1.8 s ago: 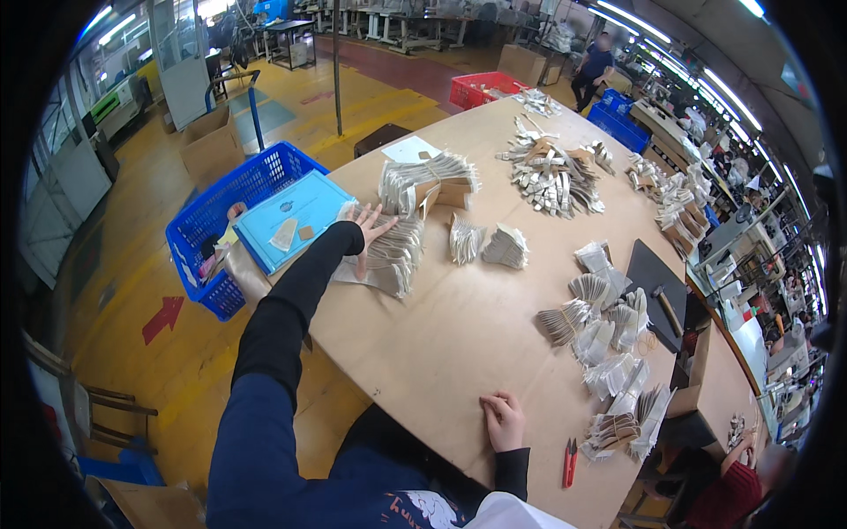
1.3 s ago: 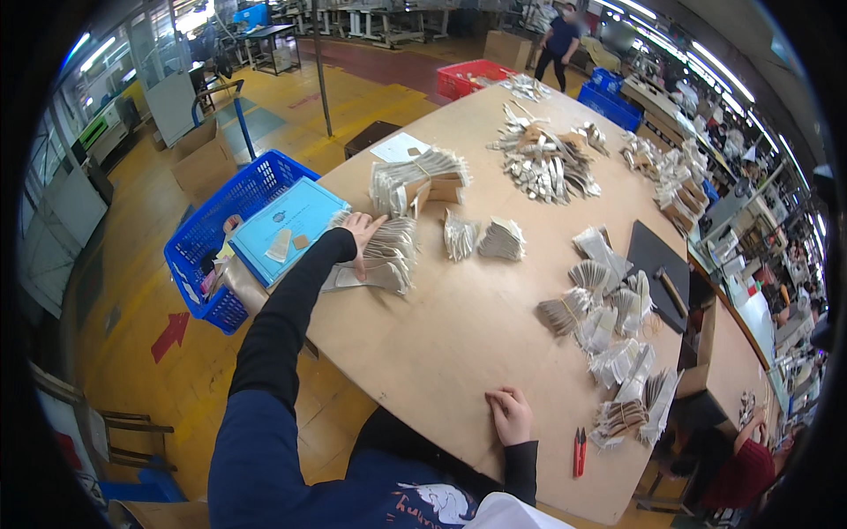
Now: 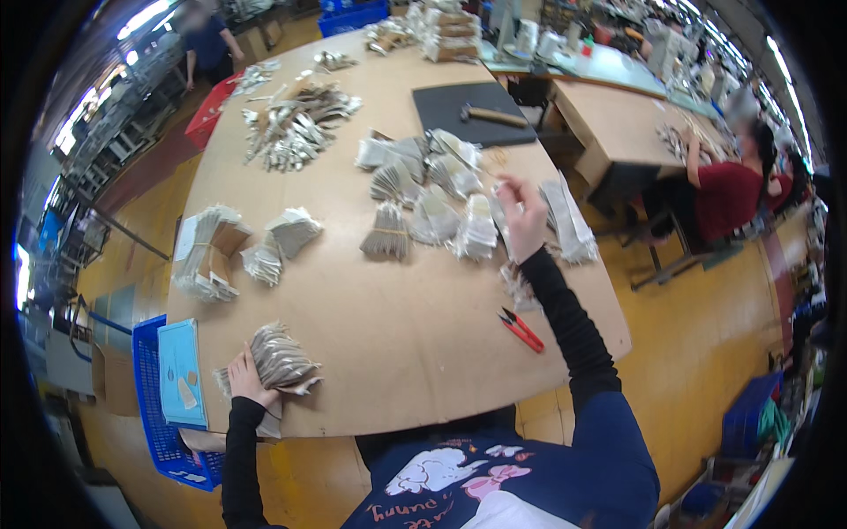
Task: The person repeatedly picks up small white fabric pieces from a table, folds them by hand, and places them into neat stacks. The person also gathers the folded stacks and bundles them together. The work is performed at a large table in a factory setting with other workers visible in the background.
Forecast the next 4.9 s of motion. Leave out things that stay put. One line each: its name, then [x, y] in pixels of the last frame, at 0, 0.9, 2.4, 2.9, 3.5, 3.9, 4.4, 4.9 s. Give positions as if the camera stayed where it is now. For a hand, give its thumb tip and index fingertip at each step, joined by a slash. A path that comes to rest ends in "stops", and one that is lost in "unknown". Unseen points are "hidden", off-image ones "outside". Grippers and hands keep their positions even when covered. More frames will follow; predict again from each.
bundle of long white and brown fabric pieces: [271, 373] [274, 379] [292, 392] [279, 402] [290, 404] [286, 408] [244, 301] [256, 258]
small fanned bundle of white fabric pieces: [262, 262] [262, 262] [262, 262] [262, 262] [262, 262] [291, 248] [323, 245] [323, 245]
small bundle of white fabric pieces: [294, 231] [294, 231] [294, 231] [294, 231] [294, 231] [329, 211] [351, 212] [351, 212]
left hand: [279, 392]/[242, 343] [301, 388]/[272, 352] [325, 404]/[304, 352] [299, 398]/[285, 385] [353, 388]/[301, 379] [345, 397]/[298, 379] [286, 310]/[253, 282] [284, 261]/[253, 245]
right hand: [500, 195]/[496, 188] [512, 115]/[510, 115] [416, 391]/[384, 375] [330, 369]/[323, 349] [256, 284]/[250, 269] [283, 248]/[283, 229] [374, 339]/[359, 316] [393, 334]/[389, 317]

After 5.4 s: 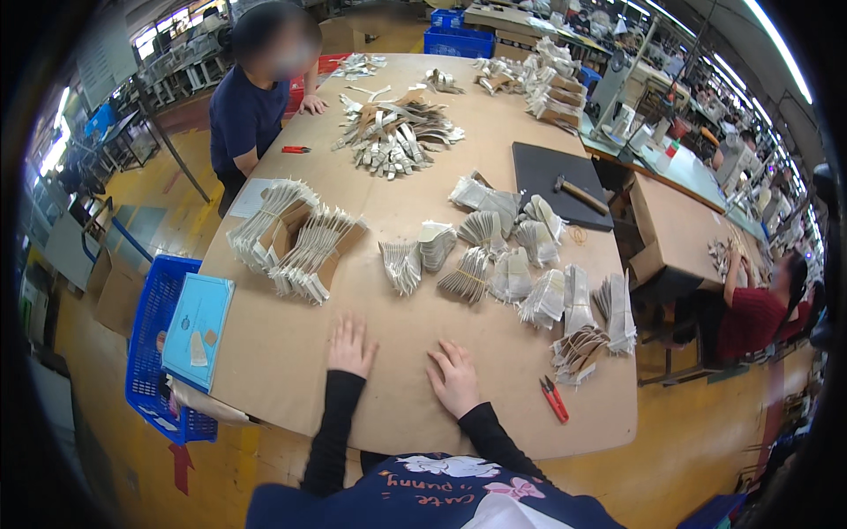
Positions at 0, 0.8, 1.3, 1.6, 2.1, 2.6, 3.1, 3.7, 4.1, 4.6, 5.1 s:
bundle of long white and brown fabric pieces: [269, 222] [269, 222] [269, 222] [279, 218] [354, 311] [402, 384] [402, 384] [403, 381] [404, 382] [412, 387] [455, 434]
left hand: [371, 336]/[354, 311] [382, 348]/[370, 326] [308, 244]/[276, 213] [295, 239]/[265, 197] [356, 347]/[321, 281] [408, 401]/[379, 350] [411, 401]/[380, 349] [416, 402]/[378, 350] [405, 397]/[376, 350] [417, 415]/[398, 360] [447, 453]/[457, 396]
right hand: [431, 369]/[433, 352] [434, 369]/[435, 352] [434, 370]/[435, 354] [434, 371]/[436, 355] [424, 386]/[422, 376] [401, 385]/[407, 385] [403, 383]/[408, 380] [404, 377]/[409, 377] [398, 380]/[403, 382] [445, 391]/[435, 405] [562, 339]/[517, 347]

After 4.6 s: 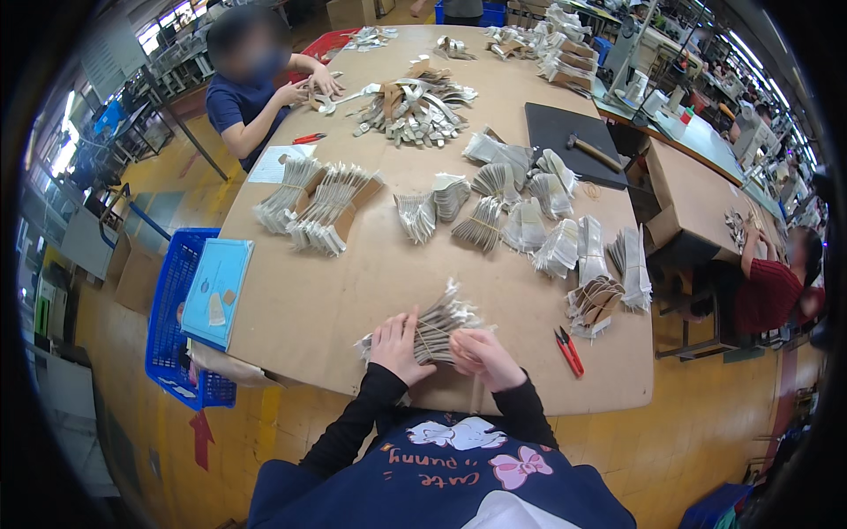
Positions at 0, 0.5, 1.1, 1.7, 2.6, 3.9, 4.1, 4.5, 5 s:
bundle of long white and brown fabric pieces: [426, 335] [469, 384] [454, 334] [439, 312] [440, 312] [440, 317] [441, 314] [444, 314] [388, 298]
left hand: [431, 366]/[412, 308] [459, 404]/[471, 342] [451, 356]/[460, 331] [440, 324]/[412, 282] [441, 325]/[413, 281] [439, 321]/[413, 280] [439, 324]/[412, 280] [448, 336]/[422, 278] [391, 319]/[389, 261]
right hand: [457, 335]/[448, 351] [576, 289]/[530, 294] [491, 380]/[478, 366] [460, 332]/[460, 332] [466, 321]/[453, 326] [458, 335]/[456, 319] [456, 330]/[456, 313] [465, 334]/[467, 319] [490, 339]/[489, 325]

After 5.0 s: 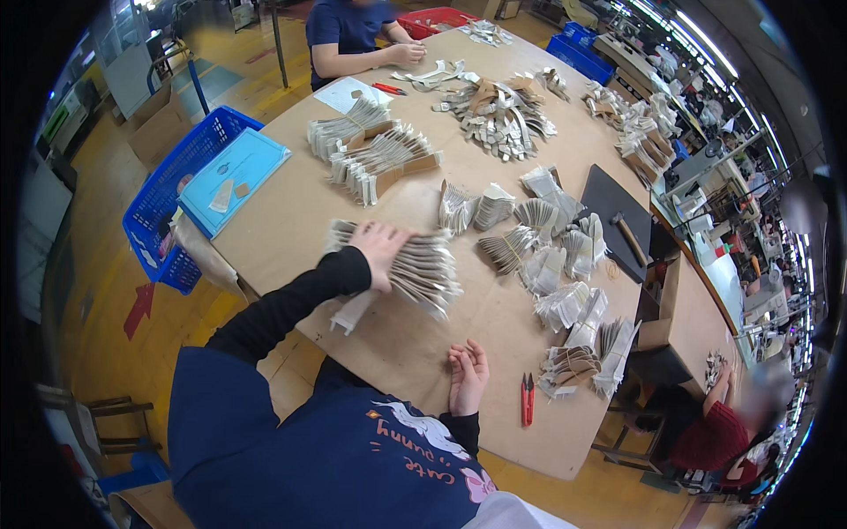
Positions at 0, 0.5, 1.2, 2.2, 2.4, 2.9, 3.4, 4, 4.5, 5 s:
bundle of long white and brown fabric pieces: [394, 268] [372, 269] [343, 304] [349, 271] [336, 204] [351, 96] [346, 116] [354, 115] stops
left hand: [383, 289]/[410, 235] [376, 294]/[385, 231] [348, 303]/[379, 308] [364, 303]/[341, 238] [354, 235]/[320, 176] [357, 126]/[341, 85] [352, 142]/[334, 104] [364, 251]/[372, 227] [438, 374]/[454, 366] [439, 375]/[454, 367]
right hand: [464, 353]/[468, 340] [452, 351]/[451, 342] [446, 352]/[443, 345] [450, 353]/[447, 349] [450, 353]/[446, 349] [447, 361]/[442, 357] [442, 364]/[437, 360] [365, 400]/[335, 380] [380, 403]/[359, 389] [397, 416]/[376, 395]

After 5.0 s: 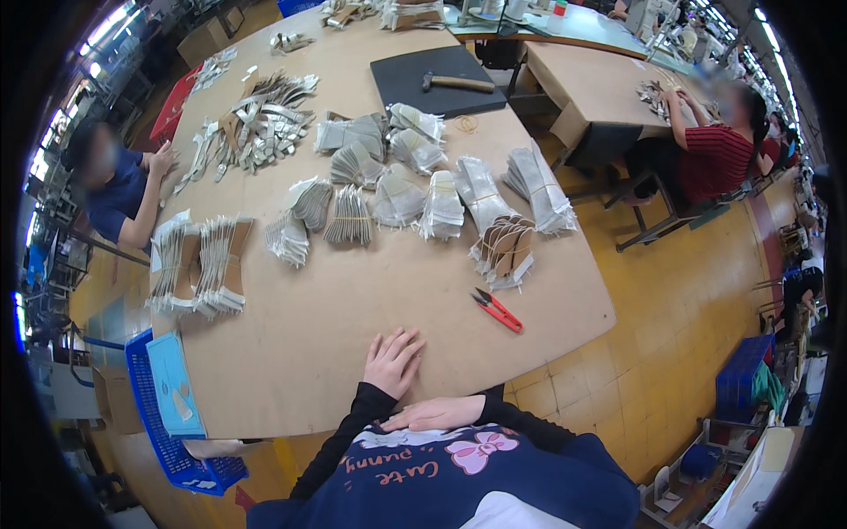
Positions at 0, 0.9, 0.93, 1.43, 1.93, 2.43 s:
bundle of rounded white and brown fabric pieces: [504, 251] [504, 251] [504, 251] [505, 243] [538, 282] [539, 282]
right hand: [408, 430]/[382, 427] [394, 416]/[377, 423] [393, 413]/[376, 418] [478, 254]/[518, 221] [563, 288]/[550, 271] [568, 289]/[554, 275]

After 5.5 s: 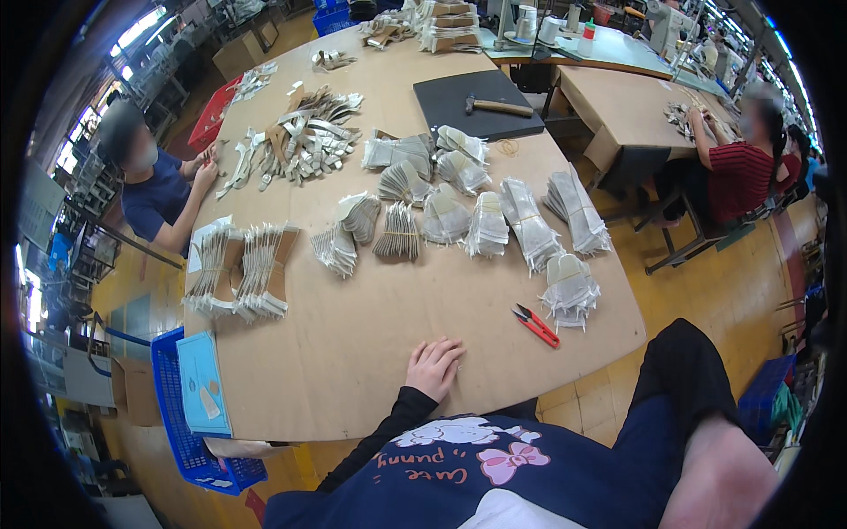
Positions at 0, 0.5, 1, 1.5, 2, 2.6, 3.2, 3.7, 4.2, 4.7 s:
bundle of black pieces with white backing: hidden [369, 14] [369, 14] [502, 356] [502, 332] [493, 330] [456, 362] [458, 363] [477, 366] [476, 358]
left hand: [456, 363]/[461, 350] [457, 364]/[461, 351] [373, 328]/[418, 305] [458, 350]/[459, 326] [451, 346]/[460, 327] [473, 366]/[452, 319] [417, 356]/[415, 333] [448, 362]/[426, 344] [477, 377]/[448, 340] [472, 371]/[461, 341]

